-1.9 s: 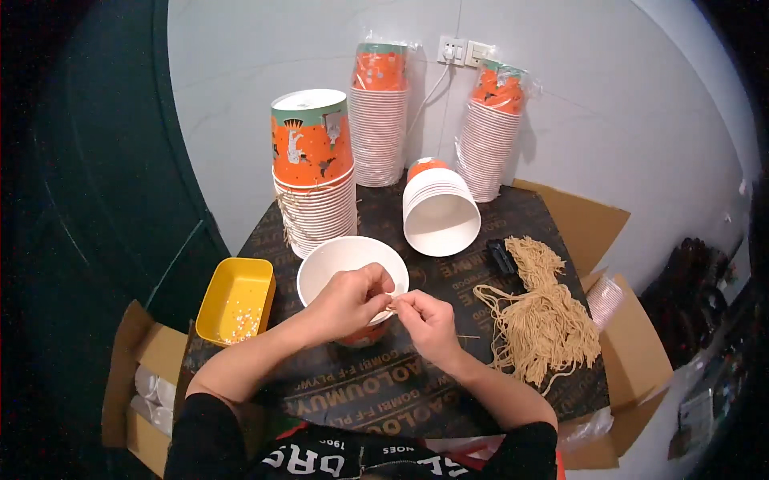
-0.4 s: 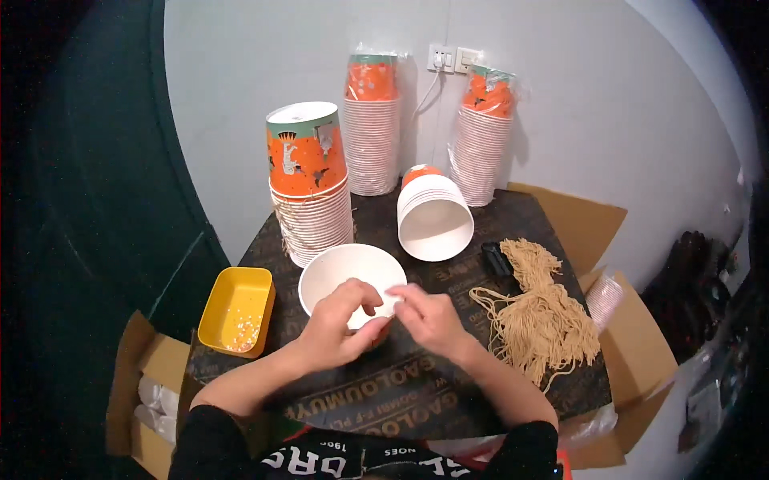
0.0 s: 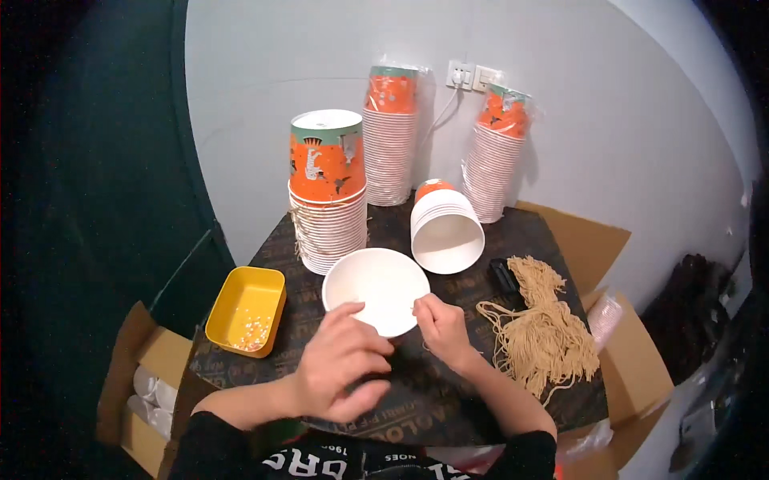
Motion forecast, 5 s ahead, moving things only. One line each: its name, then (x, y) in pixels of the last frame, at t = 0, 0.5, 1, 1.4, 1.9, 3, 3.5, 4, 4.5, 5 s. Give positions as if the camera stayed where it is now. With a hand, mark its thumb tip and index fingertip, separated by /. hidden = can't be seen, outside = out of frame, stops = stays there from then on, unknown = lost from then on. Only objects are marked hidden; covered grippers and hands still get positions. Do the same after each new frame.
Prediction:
orange printed paper bucket: (376, 298) (377, 295) (377, 295) (377, 295) (377, 295) (377, 295) (377, 295) (378, 296) (348, 307) (350, 310)
piece of tan twine: (415, 310) (429, 325) (435, 323) (436, 321) (439, 317) (435, 317) (434, 316) (432, 317) (439, 331) (434, 314)
left hand: (379, 384)/(381, 368) (341, 475)/(376, 458) outside outside outside (331, 355)/(342, 334) (328, 358)/(327, 368) (315, 293)/(330, 277) (420, 356)/(431, 314) (333, 347)/(342, 325)
right hand: (415, 304)/(416, 307) (447, 314)/(446, 299) (449, 326)/(442, 325) (447, 326)/(440, 328) (448, 327)/(442, 330) (447, 328)/(441, 331) (447, 328)/(440, 332) (447, 327)/(441, 330) (448, 330)/(443, 334) (460, 320)/(455, 314)

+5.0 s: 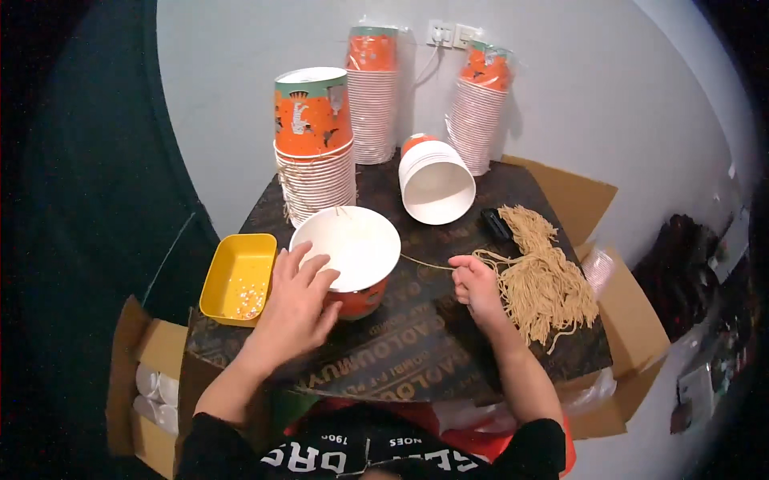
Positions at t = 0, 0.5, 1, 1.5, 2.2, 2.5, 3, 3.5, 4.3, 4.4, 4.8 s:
orange printed paper bucket: (347, 262) (370, 262) (355, 237) (355, 237) (359, 234) (353, 240) (352, 256) stops
piece of tan twine: (430, 265) (398, 190) (410, 230) (400, 251) (410, 237) (410, 234) (409, 253) (410, 252) (406, 260) stops
left hand: (333, 304)/(340, 277) (353, 303)/(368, 291) (395, 299)/(390, 290) (402, 306)/(397, 311) (358, 267)/(355, 249) (350, 275)/(353, 265) (351, 291)/(354, 282) (366, 268)/(372, 265) (368, 280)/(387, 261) (373, 289)/(394, 268) (381, 293)/(385, 288)
right hand: (458, 269)/(452, 264) (464, 174)/(446, 162) (466, 230)/(441, 230) (431, 263)/(420, 256) (426, 251)/(429, 250) (418, 261)/(421, 259) (403, 293)/(410, 293) (399, 292)/(406, 292) stops

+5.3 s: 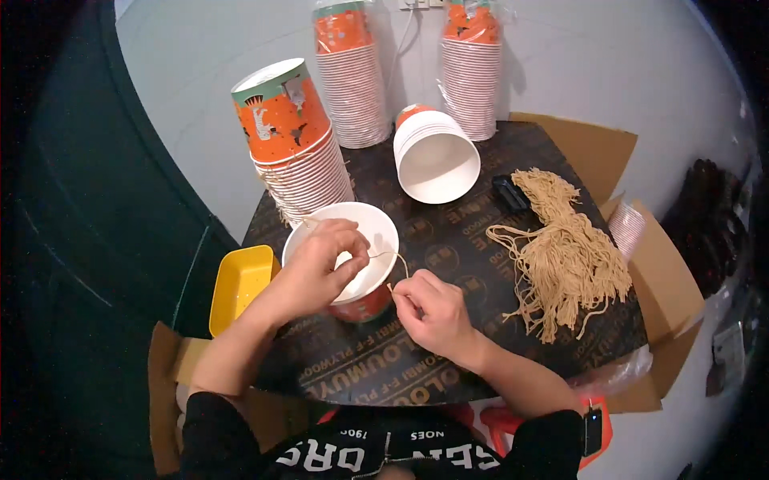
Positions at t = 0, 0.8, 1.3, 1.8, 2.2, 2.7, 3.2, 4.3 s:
piece of tan twine: (402, 260) (400, 258) (401, 259) (401, 259) (404, 259) (406, 257) (405, 258) (379, 261)
left hand: (360, 265)/(359, 261) (371, 279)/(380, 274) (372, 279)/(381, 273) unknown
right hand: (401, 296)/(403, 295) (398, 294)/(398, 293) (397, 293)/(400, 292) (396, 294)/(399, 292) (396, 294)/(399, 291) (395, 293)/(399, 288) (393, 297)/(396, 294) (400, 232)/(390, 219)

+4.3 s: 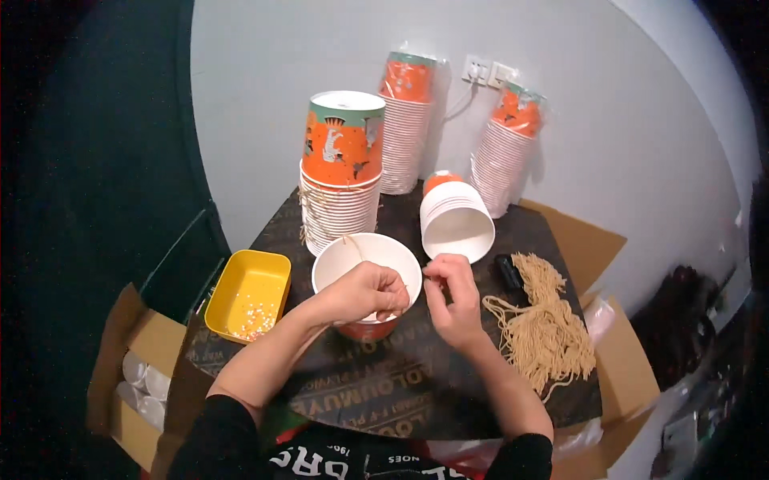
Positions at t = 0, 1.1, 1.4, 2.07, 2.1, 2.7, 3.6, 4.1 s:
orange printed paper bucket: (367, 286) (373, 276) (373, 276) (371, 276) (373, 276) (372, 276) (383, 275) (380, 276)
piece of tan twine: (402, 302) (414, 282) (414, 285) (414, 288) (414, 288) (412, 294) (416, 285) (415, 287)
left hand: (404, 303)/(401, 307) (415, 284)/(412, 286) (413, 286)/(413, 287) stops
right hand: (429, 283)/(427, 270) (423, 288)/(418, 285) (418, 294)/(418, 290) (422, 292)/(424, 289) (421, 292)/(424, 290) (418, 296)/(421, 297) (420, 292)/(417, 281) (420, 292)/(422, 288)

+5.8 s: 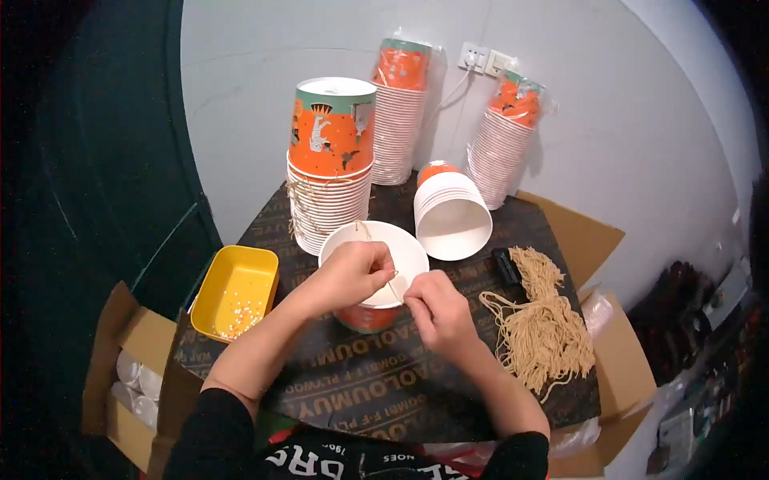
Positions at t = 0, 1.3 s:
piece of tan twine: (394, 288) (392, 272)
left hand: (389, 275)/(382, 275) (382, 308)/(380, 305)

